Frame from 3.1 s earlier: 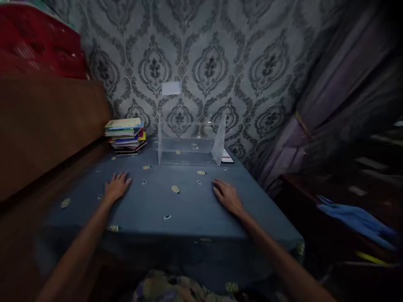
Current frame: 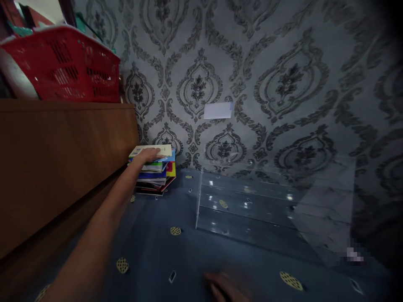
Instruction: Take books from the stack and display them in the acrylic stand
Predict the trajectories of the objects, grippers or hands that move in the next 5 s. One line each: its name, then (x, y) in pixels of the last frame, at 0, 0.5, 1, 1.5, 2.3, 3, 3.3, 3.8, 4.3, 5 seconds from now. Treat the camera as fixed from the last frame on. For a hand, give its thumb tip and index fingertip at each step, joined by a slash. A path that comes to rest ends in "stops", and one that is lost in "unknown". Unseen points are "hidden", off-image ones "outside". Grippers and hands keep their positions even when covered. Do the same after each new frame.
cream paperback book: (152, 151) (152, 151) (151, 153) (148, 157) (147, 161) (146, 193) (150, 227) (171, 270) outside outside
left hand: (164, 156)/(158, 152) (163, 155)/(157, 154) (162, 155)/(163, 155) (157, 167)/(160, 156) (151, 173)/(157, 161) (138, 213)/(153, 195) (138, 244)/(154, 227) (156, 294)/(176, 273) outside outside/(232, 264)

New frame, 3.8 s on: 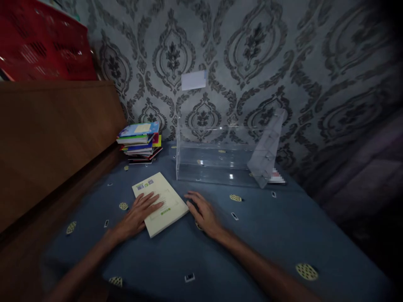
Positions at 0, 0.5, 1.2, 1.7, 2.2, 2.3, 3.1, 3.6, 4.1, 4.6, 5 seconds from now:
cream paperback book: (159, 202) (199, 231) (217, 225) (217, 225) (217, 225) (216, 223) stops
left hand: (151, 216)/(163, 203) (185, 250)/(204, 239) (198, 231)/(199, 193) (159, 190)/(152, 180) (196, 220)/(200, 207) (197, 221)/(200, 209) (203, 208)/(204, 196) (205, 208)/(205, 193) (206, 208)/(206, 194) (206, 208)/(206, 194) (215, 209)/(214, 193)
right hand: (188, 203)/(182, 197) (211, 208)/(204, 199) (274, 203)/(274, 195) (285, 207)/(293, 201) (253, 216)/(245, 208) (245, 218)/(237, 207) (236, 214)/(228, 205) (211, 213)/(203, 198) (216, 208)/(215, 193) (227, 205)/(223, 192) (232, 200)/(224, 189)

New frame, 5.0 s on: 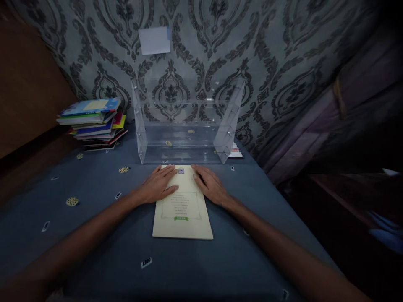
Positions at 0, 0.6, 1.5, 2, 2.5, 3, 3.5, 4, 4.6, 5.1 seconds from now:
left hand: (178, 187)/(179, 171) (190, 185)/(195, 171) (195, 201)/(207, 194) (200, 234)/(214, 226) (200, 244)/(216, 237) (198, 237)/(208, 234) (176, 190)/(180, 186) (158, 175)/(165, 166) (160, 175)/(165, 167) (164, 178)/(168, 169)
right hand: (195, 176)/(188, 167) (201, 167)/(196, 156) (199, 169)/(194, 159) (198, 169)/(193, 161) (194, 174)/(189, 166) (191, 186)/(187, 175) (198, 225)/(188, 207) (165, 199)/(158, 187) (150, 257)/(139, 239) (157, 242)/(151, 218)

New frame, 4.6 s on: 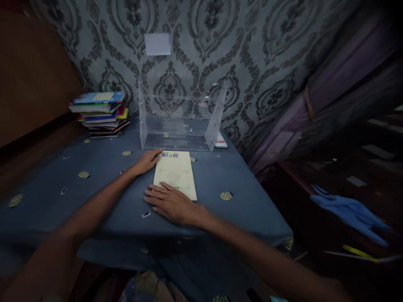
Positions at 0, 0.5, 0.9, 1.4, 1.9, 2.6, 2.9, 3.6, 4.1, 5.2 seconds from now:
cream paperback book: (174, 174) (176, 173) (176, 174) (177, 175) (168, 176) (169, 172) (170, 170) (167, 172) (167, 172) (167, 167)
left hand: (159, 157)/(163, 151) (163, 160)/(166, 154) (163, 160)/(166, 154) (163, 161)/(168, 154) (169, 158)/(178, 155) (192, 171)/(202, 169) (191, 170)/(202, 168) (169, 165)/(171, 157) (156, 174)/(157, 163) (192, 174)/(191, 164)
right hand: (151, 210)/(143, 200) (157, 200)/(152, 185) (168, 187)/(164, 177) (173, 185)/(172, 177) (160, 211)/(157, 191) (159, 210)/(154, 189) (163, 203)/(156, 188) (177, 160)/(174, 154) (183, 162)/(178, 156) (199, 154)/(194, 163)

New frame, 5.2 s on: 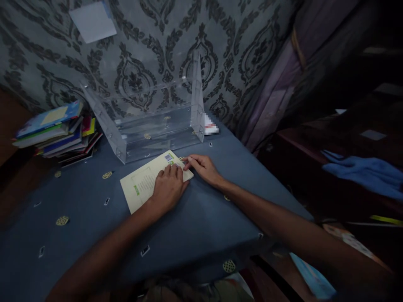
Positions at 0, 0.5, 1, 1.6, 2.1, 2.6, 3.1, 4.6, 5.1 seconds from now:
cream paperback book: (154, 181) (155, 180) (155, 180) (155, 177) (156, 189) (167, 185) (170, 183) stops
left hand: (185, 180)/(181, 168) (185, 176)/(180, 173) (182, 176)/(180, 176) (178, 177)/(176, 172) (165, 173)/(159, 166) (163, 171)/(155, 169) (164, 168)/(159, 167) (193, 203)/(190, 185) (193, 204)/(189, 193)
right hand: (186, 157)/(184, 168) (187, 157)/(183, 167) (187, 158)/(184, 168) (184, 166)/(189, 176) (184, 166)/(183, 171) (181, 161)/(175, 160) (177, 159)/(171, 154) (189, 173)/(180, 172) (193, 182)/(184, 179)

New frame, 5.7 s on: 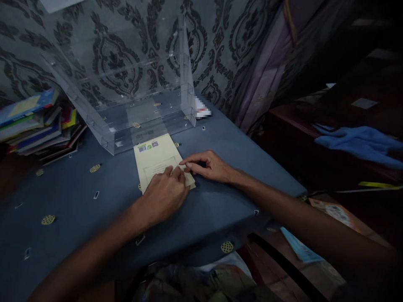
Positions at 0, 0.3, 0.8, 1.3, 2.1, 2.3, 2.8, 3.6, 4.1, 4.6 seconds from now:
left hand: (186, 185)/(184, 177) (187, 184)/(185, 176) (186, 183)/(183, 177) (187, 185)/(185, 176) (183, 176)/(180, 172) (173, 166)/(178, 158) (170, 145)/(172, 139) (145, 154)/(146, 147) (142, 155)/(143, 148) (142, 155)/(143, 147)
right hand: (186, 166)/(178, 166) (186, 165)/(179, 169) (186, 166)/(180, 170) (185, 166)/(183, 174) (184, 166)/(180, 171) (184, 166)/(176, 166) (185, 166)/(178, 168) (183, 166)/(178, 169) (164, 159)/(158, 159) (151, 157)/(147, 147)

